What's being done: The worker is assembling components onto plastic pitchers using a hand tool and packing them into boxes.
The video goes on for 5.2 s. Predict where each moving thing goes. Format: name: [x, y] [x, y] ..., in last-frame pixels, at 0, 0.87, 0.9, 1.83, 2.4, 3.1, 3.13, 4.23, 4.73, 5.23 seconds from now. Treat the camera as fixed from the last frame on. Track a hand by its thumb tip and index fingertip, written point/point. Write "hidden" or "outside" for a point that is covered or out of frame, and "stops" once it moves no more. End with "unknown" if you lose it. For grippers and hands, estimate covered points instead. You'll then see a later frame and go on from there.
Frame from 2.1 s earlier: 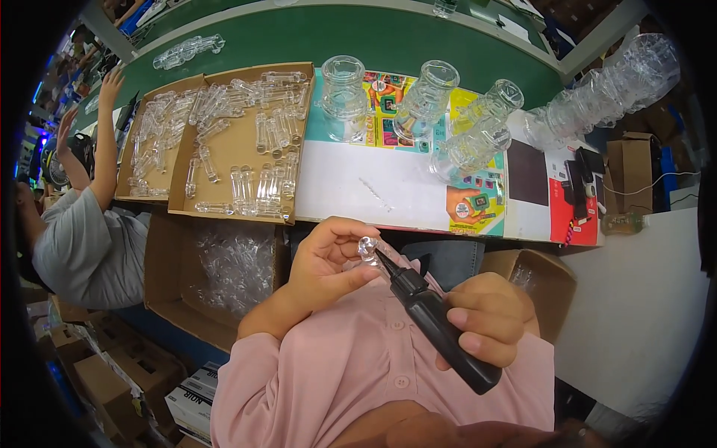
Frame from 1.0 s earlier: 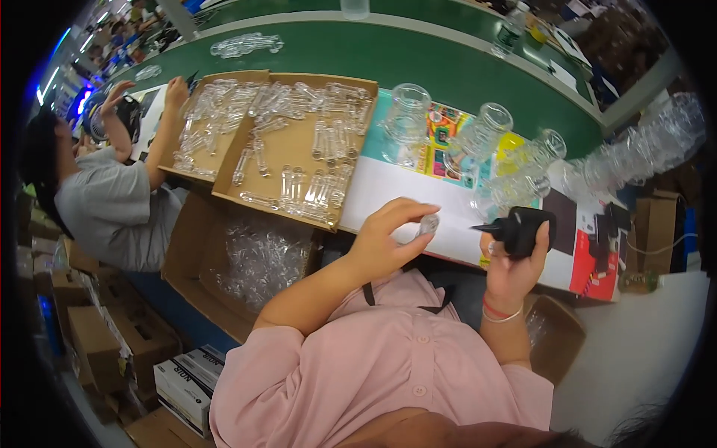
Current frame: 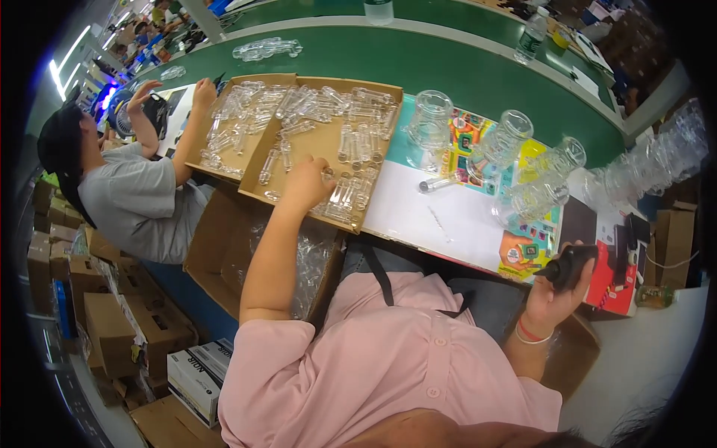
black glue bottle: [571, 265] [563, 268] [564, 268] [544, 291] [537, 300] [537, 302] [537, 302] [525, 326] [518, 334] [506, 338]
clear plastic tube piece: [326, 185] [434, 234] [441, 238] [474, 253] [476, 253] [472, 255] [471, 255] [462, 260] [449, 268] [445, 267]
left hand: [334, 180]/[326, 167] [433, 261]/[439, 225] [431, 260]/[439, 227] [452, 275]/[447, 252] [457, 277]/[449, 253] [450, 274]/[450, 255] [450, 273]/[450, 256] [446, 276]/[458, 252] [446, 285]/[453, 247] [444, 287]/[448, 252]
right hand: [592, 265]/[581, 242] [588, 267]/[578, 246] [588, 267]/[578, 246] [562, 310]/[561, 264] [536, 319]/[560, 274] [536, 316]/[555, 277] [534, 318]/[555, 279] [498, 346]/[541, 321] [488, 361]/[529, 341] [482, 351]/[510, 347]

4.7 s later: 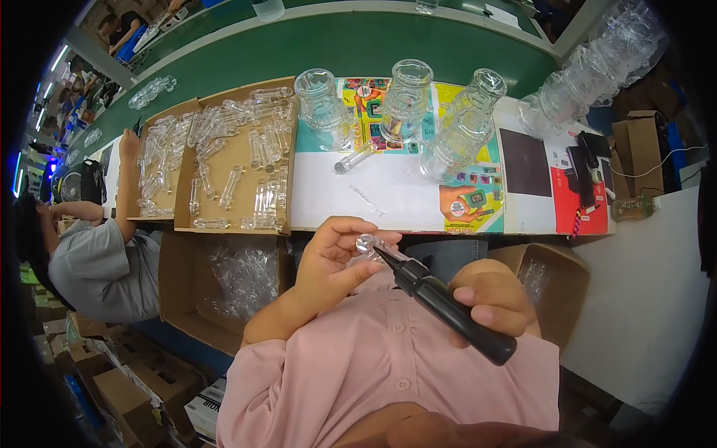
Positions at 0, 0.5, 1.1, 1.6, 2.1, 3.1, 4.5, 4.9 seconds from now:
black glue bottle: [454, 312] [439, 321] [436, 322] [506, 221] [542, 185] [537, 167] stops
clear plastic pitcher body: [456, 144] [456, 144] [456, 144] [456, 144] [456, 144] [456, 144] [406, 210] [422, 273]
clear plastic tube piece: [374, 249] [369, 249] [382, 247] [395, 244] [414, 239] [451, 229] [444, 249] [406, 225]
left hand: [378, 267]/[371, 225] [374, 270]/[367, 232] [374, 263]/[360, 233] [387, 261]/[373, 233] [401, 222]/[408, 202] [449, 216]/[446, 220] [405, 278]/[387, 195] [402, 318]/[400, 237]
right hand: [441, 341]/[476, 314] [431, 331]/[455, 325] [436, 327]/[452, 328] [559, 233]/[547, 175] [543, 191]/[538, 177] [484, 232]/[497, 201] [442, 263]/[457, 225] [504, 258]/[458, 208]

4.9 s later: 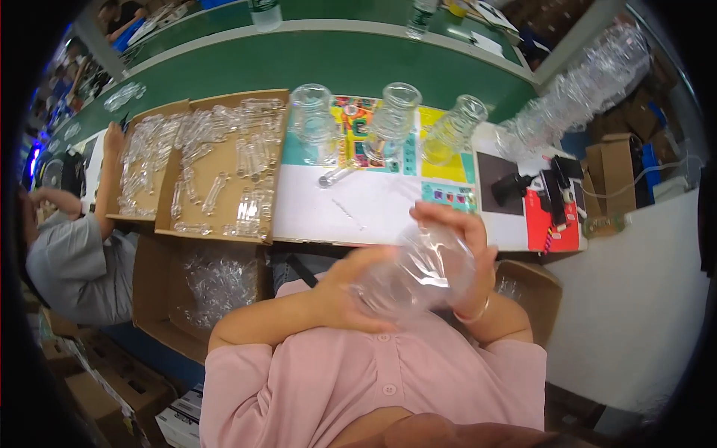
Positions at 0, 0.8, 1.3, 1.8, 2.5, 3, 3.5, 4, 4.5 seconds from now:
clear plastic pitcher body: [414, 274] [253, 221] [292, 231] [298, 223] [338, 231] [344, 235] [356, 248] [395, 350] [344, 236]
clear plastic tube piece: [337, 175] [337, 175] [337, 175] [344, 176] [397, 250] [399, 260] [408, 277] [404, 268] [400, 260]
clear plastic tube piece: [391, 237] [315, 182] [302, 231] [293, 274] [301, 268] [306, 270] [317, 276] [315, 271] [313, 266]
left hand: [386, 325]/[386, 247] [308, 278]/[267, 207] [278, 261]/[289, 206] [297, 250]/[283, 203] [344, 286]/[315, 206] [350, 288]/[323, 208] [352, 301]/[338, 223] [379, 366]/[409, 363] [350, 287]/[328, 205]
right hand: [486, 264]/[443, 220] [325, 278]/[337, 225] [339, 275]/[313, 235] [368, 181]/[359, 165] [398, 260]/[387, 223] [399, 269]/[386, 234] [426, 266]/[393, 209] [442, 354]/[393, 341] [441, 199]/[409, 182]

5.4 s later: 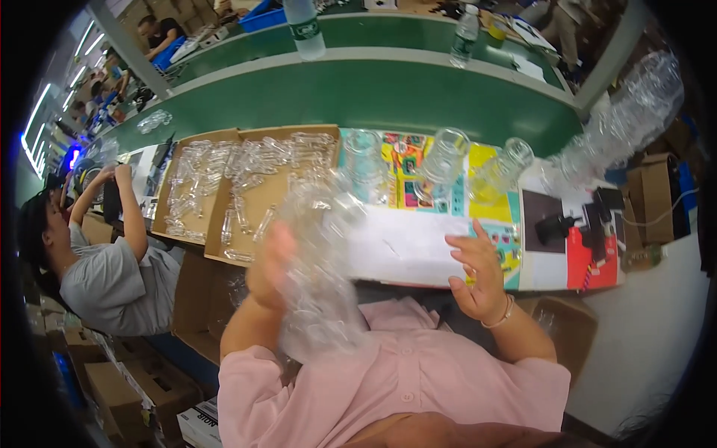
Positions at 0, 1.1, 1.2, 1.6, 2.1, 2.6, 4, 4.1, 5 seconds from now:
black glue bottle: [553, 228] [553, 228] [553, 228] [553, 228] [553, 228] [563, 252] [528, 327] [519, 336] [509, 340]
clear plastic pitcher body: [319, 230] [292, 100] stops
clear plastic tube piece: hidden hidden hidden hidden [291, 229] [378, 252] [442, 295] stops
left hand: [320, 287]/[315, 261] [220, 139]/[219, 138] [194, 180]/[192, 179] [183, 188]/[182, 184] [266, 238]/[270, 218] [374, 224]/[387, 218] [425, 317]/[416, 293] [423, 316]/[416, 293] [425, 323]/[416, 301]
right hand: [451, 278]/[455, 256] [457, 278]/[457, 268] [457, 277]/[457, 267] [454, 277]/[454, 267] [552, 237]/[585, 238] [550, 251]/[560, 238] [544, 339]/[541, 285] [525, 348]/[532, 296] [510, 353]/[522, 298]

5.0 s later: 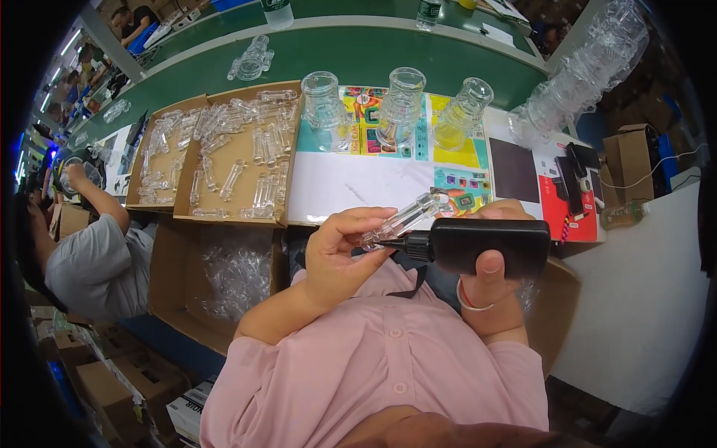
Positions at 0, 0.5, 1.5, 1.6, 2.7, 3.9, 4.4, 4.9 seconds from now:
black glue bottle: [479, 248] [479, 263] [454, 320] [454, 320] [484, 221] [463, 188] [465, 187] [486, 241]
clear plastic tube piece: [401, 221] [395, 220] [388, 262] [389, 262] [381, 238] [358, 158] stops
clear plastic tube piece: [232, 180] [232, 180] [232, 180] [232, 180] [232, 180] [234, 178] [353, 191] [404, 205]
left hand: [389, 254]/[376, 224] [382, 248]/[378, 222] [382, 268]/[383, 222] [383, 267]/[382, 222] [381, 258]/[374, 220] [229, 187]/[216, 180] [337, 210]/[328, 183] [380, 235]/[373, 204]
right hand: [483, 266]/[490, 210] [472, 276]/[490, 227] [429, 347]/[471, 320] [428, 344]/[471, 320] [506, 217]/[485, 195] [480, 174]/[457, 175] [496, 176]/[471, 166] [496, 262]/[500, 211]

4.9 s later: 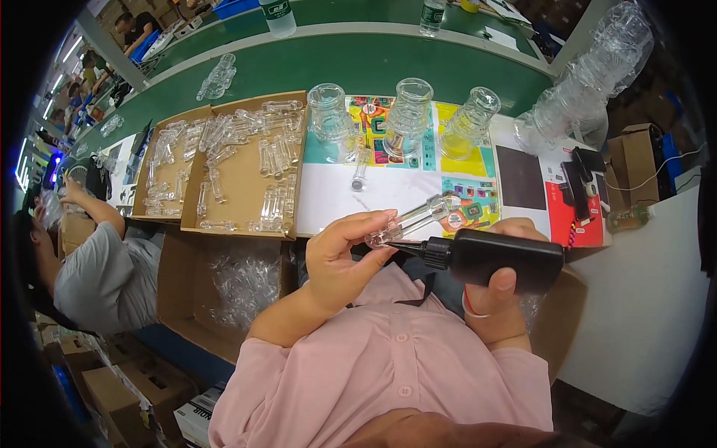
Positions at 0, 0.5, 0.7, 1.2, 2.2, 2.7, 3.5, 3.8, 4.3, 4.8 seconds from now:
black glue bottle: [495, 260] [481, 286] [489, 271] [488, 273] [464, 326] [455, 330] [463, 322] [500, 274] [548, 189] [559, 178]
clear plastic tube piece: [413, 221] [414, 225] [416, 222] [415, 225] [414, 258] [397, 255] [405, 239] [419, 234] [435, 217] [447, 203]
left hand: [389, 250]/[382, 220] [391, 255]/[382, 226] [392, 251]/[385, 224] [387, 249]/[390, 227] [389, 269]/[378, 221] [382, 277]/[376, 234] [385, 260]/[376, 236] [390, 260]/[382, 234] [402, 225]/[401, 194] [405, 203]/[413, 200]
right hand: [505, 280]/[508, 226] [461, 303]/[500, 254] [481, 288]/[507, 235] [480, 289]/[501, 236] [445, 345]/[487, 319] [447, 339]/[473, 329] [443, 344]/[486, 319] [486, 309]/[542, 242] [552, 203]/[550, 192] [567, 188]/[563, 179]

